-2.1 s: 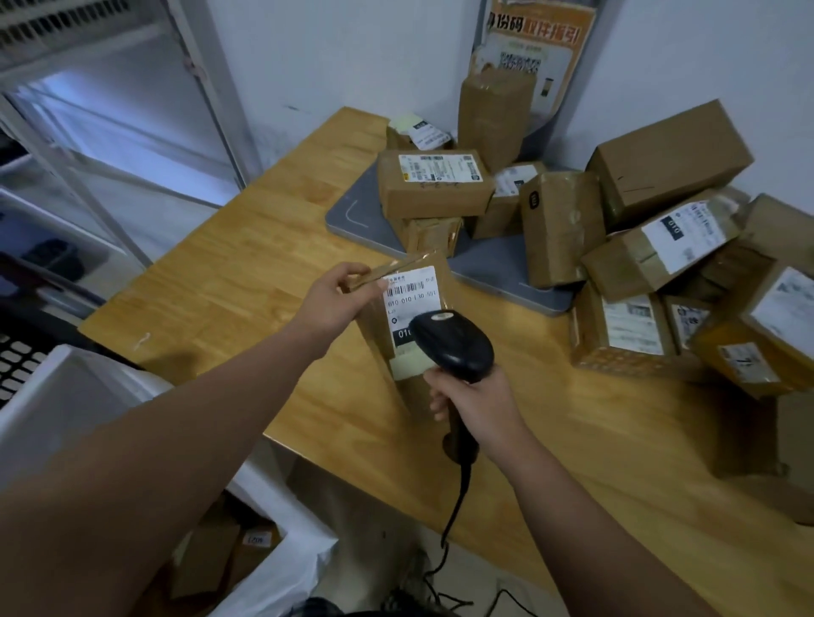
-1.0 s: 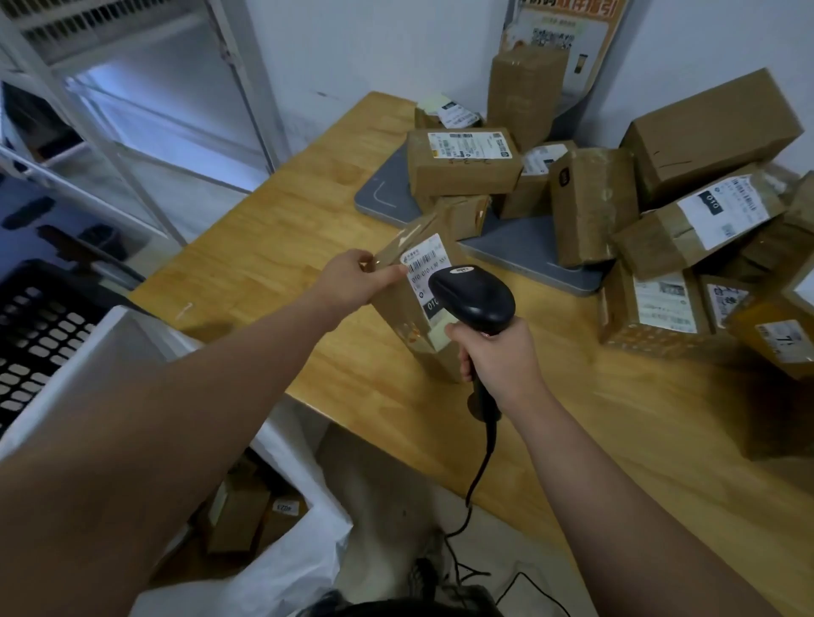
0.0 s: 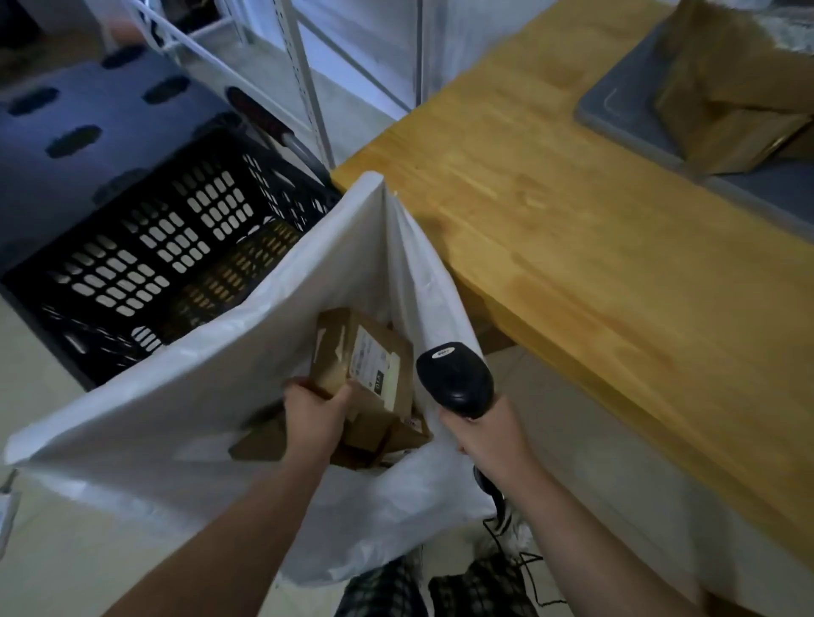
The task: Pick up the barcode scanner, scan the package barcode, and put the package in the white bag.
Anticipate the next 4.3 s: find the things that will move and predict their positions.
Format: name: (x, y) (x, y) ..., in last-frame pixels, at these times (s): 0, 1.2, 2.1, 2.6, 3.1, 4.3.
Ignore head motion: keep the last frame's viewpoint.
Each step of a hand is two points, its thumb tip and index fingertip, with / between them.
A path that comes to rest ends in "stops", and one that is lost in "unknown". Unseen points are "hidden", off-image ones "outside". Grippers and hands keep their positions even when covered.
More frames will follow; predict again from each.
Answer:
black barcode scanner: (455, 380) (479, 396) outside outside outside outside
left hand: (355, 382)/(321, 383) (398, 387)/(393, 364) (792, 287)/(812, 245) outside outside outside
right hand: (437, 411)/(454, 425) (462, 415)/(478, 427) outside outside outside outside

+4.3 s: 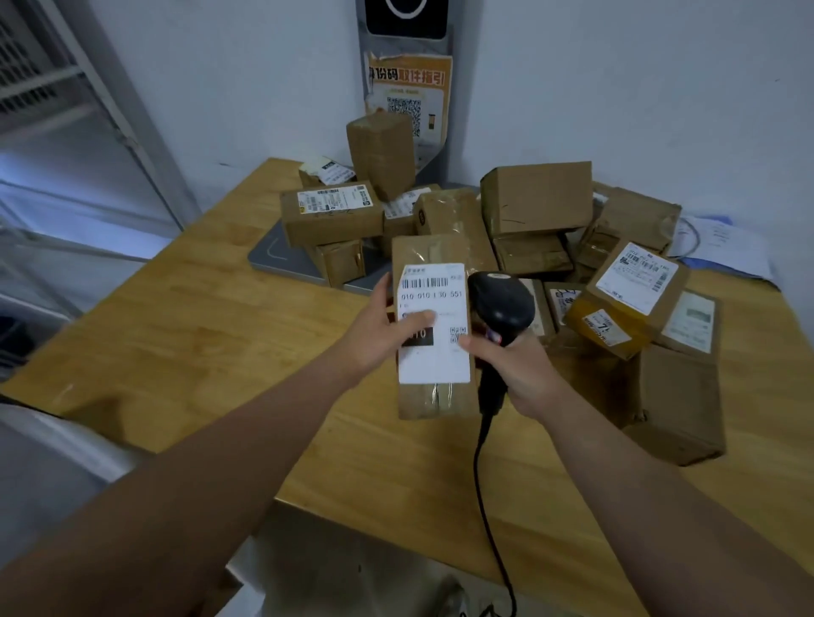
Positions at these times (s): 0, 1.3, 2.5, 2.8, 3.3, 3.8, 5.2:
black barcode scanner: (501, 310) (429, 350) (438, 351) (441, 351) (432, 355) (178, 502) (164, 525)
long cardboard box with 010 label: (432, 326) (379, 332) (379, 332) (379, 331) (370, 332) (107, 476) hidden
left hand: (429, 310)/(398, 268) (358, 302)/(339, 274) (355, 302)/(337, 275) (356, 302)/(337, 275) (346, 309)/(326, 286) (68, 500)/(10, 453) unknown
right hand: (457, 343)/(458, 319) (410, 375)/(422, 390) (419, 374)/(431, 389) (422, 376)/(434, 389) (413, 379)/(427, 397) (159, 543)/(166, 559) (151, 554)/(166, 533)

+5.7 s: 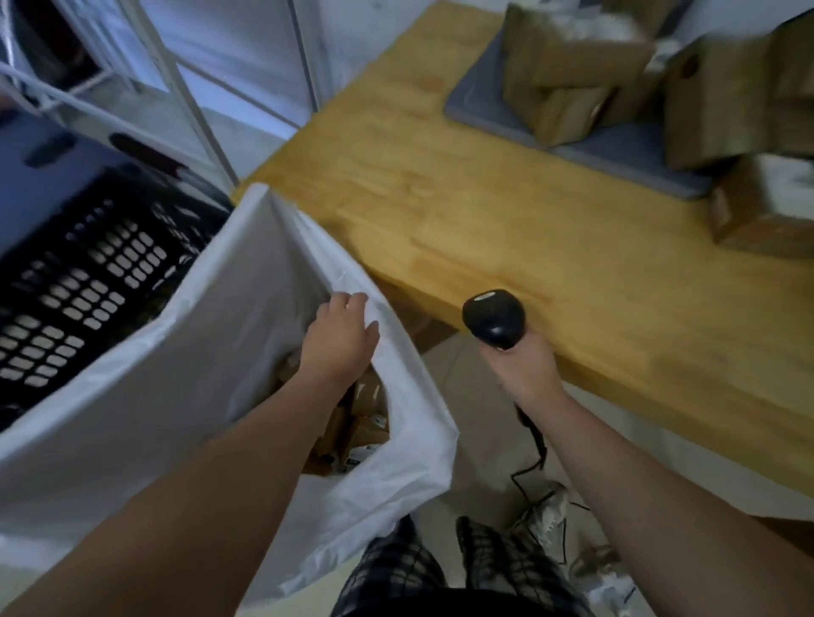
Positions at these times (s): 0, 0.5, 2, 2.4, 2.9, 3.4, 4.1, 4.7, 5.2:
black barcode scanner: (495, 319) (811, 245) outside outside outside outside outside (582, 239) (369, 357)
yellow-taped cardboard box: outside outside outside outside (776, 177) (732, 178) (738, 176) (519, 244) (301, 404)
left hand: (374, 317)/(362, 293) (691, 210)/(677, 175) outside outside (798, 191)/(708, 191) (742, 198)/(665, 187) (742, 195)/(660, 184) (526, 273)/(451, 245) (304, 432)/(269, 379)
right hand: (474, 340)/(485, 330) (768, 273)/(779, 272) outside outside outside outside outside (550, 275)/(576, 294) (356, 389)/(365, 382)

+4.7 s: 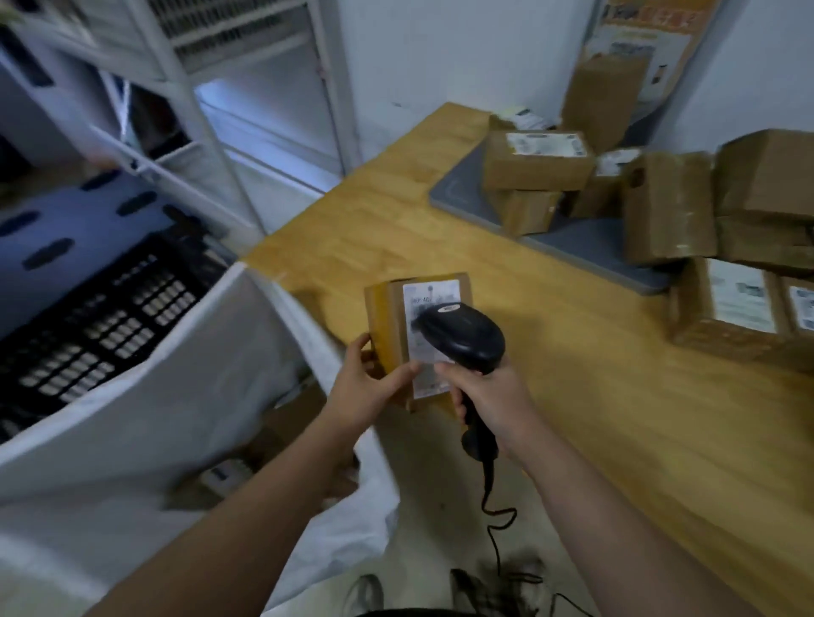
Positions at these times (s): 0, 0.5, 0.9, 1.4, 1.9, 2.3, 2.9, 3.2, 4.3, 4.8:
black barcode scanner: (462, 340) (306, 418) (317, 446) (331, 428) (532, 355) outside outside outside (741, 338) (752, 321)
yellow-taped cardboard box: (417, 337) (260, 456) (307, 504) stops
small cardboard box with pale label: (729, 307) (729, 307) (729, 307) (729, 307) (729, 307) (729, 307) (735, 298) (721, 300) (653, 339) (622, 304)
left hand: (419, 363)/(375, 329) (248, 479)/(231, 426) (295, 517)/(302, 483) (265, 447)/(268, 438) (423, 340)/(430, 309) (636, 320)/(638, 285) (797, 323)/(710, 269) (782, 341)/(708, 270) (657, 343)/(620, 298) (631, 308)/(585, 256)
right hand: (434, 368)/(450, 388) (289, 446)/(297, 440) (303, 468)/(315, 447) (318, 452)/(329, 443) (504, 382)/(518, 398) (765, 360)/(778, 380) outside outside (704, 359)/(712, 349) (718, 330)/(717, 334)

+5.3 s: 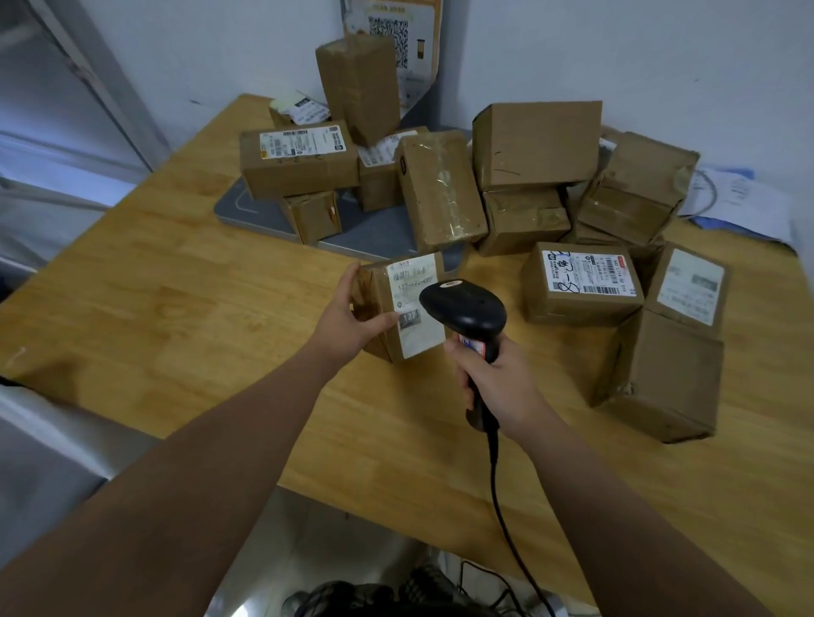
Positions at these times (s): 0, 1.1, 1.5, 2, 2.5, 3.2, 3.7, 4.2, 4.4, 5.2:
black barcode scanner: (466, 314) (473, 322) (439, 228) (385, 248) (158, 397) (25, 570) (73, 583) (74, 514) (130, 474) (589, 333)
small cardboard box with pale label: (403, 307) (392, 303) (399, 308) (363, 307) (126, 410) outside outside hidden hidden hidden
left hand: (397, 313)/(355, 258) (387, 305)/(342, 273) (386, 299)/(350, 284) (341, 299)/(307, 288) (81, 440)/(40, 420) outside/(5, 597) outside/(54, 614) (45, 551)/(38, 531) (64, 486)/(66, 457) (423, 347)/(422, 314)
right hand: (445, 343)/(453, 350) (452, 352)/(465, 375) (424, 257)/(430, 273) (374, 282)/(382, 297) (138, 451)/(150, 459) (6, 615)/(14, 595) outside/(91, 587) (64, 551)/(86, 532) (119, 512)/(137, 493) (551, 362)/(573, 366)

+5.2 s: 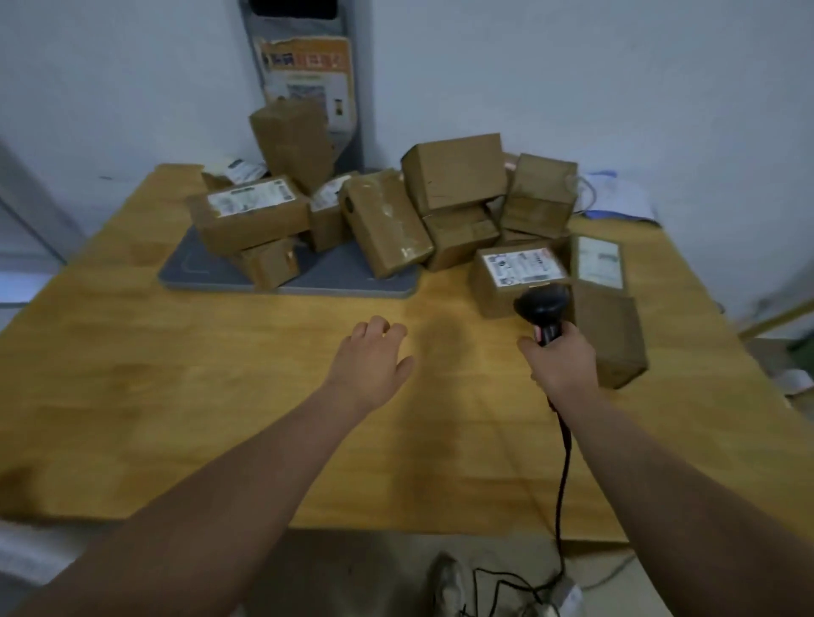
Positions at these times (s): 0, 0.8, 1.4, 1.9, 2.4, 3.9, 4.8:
black barcode scanner: (543, 308) (582, 330) (525, 329) (521, 326) (508, 309) (522, 317) (532, 302)
brown cardboard box with barcode label: (610, 333) (555, 340) (480, 340) (485, 339) (472, 324) (477, 305) (481, 307)
left hand: (415, 351)/(405, 324) (531, 342)/(510, 331) (497, 344)/(443, 325) (462, 341)/(447, 341) (457, 333)/(438, 285) (467, 313)/(438, 267) (468, 312)/(438, 268)
right hand: (521, 338)/(537, 338) (564, 357)/(580, 347) (500, 364)/(503, 352) (492, 359)/(498, 338) (485, 342)/(490, 324) (512, 339)/(520, 350) (524, 324)/(533, 334)

